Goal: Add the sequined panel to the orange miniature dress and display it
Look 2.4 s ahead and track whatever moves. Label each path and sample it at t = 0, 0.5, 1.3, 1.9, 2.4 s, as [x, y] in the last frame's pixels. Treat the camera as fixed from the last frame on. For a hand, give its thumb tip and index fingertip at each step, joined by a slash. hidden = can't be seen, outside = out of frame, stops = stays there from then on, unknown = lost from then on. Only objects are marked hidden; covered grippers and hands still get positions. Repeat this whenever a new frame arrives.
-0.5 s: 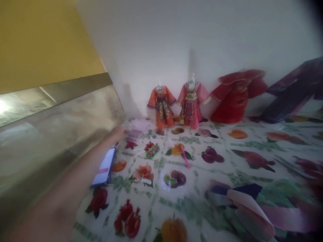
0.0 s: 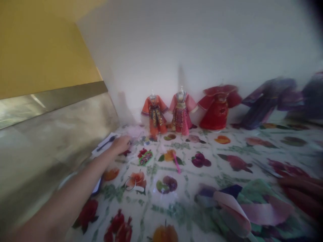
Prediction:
bundle of green, pink and blue fabric: [245, 208] [245, 208] [245, 208] [254, 223] [265, 228]
left hand: [132, 145]/[130, 142] [142, 139]/[143, 140] [170, 142]/[170, 141] outside/[242, 199] [236, 202]/[250, 205]

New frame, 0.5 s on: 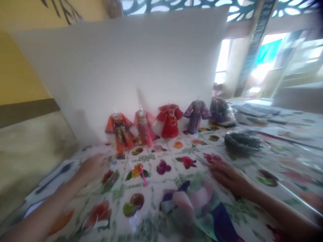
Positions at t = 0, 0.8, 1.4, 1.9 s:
bundle of green, pink and blue fabric: [198, 207] [198, 207] [200, 208] [205, 209]
left hand: [107, 160]/[109, 161] [137, 156]/[137, 155] [188, 232]/[189, 191] [185, 196]/[193, 194]
right hand: [213, 173]/[209, 171] [214, 173]/[209, 171] [214, 175]/[207, 161] [215, 229]/[196, 180]

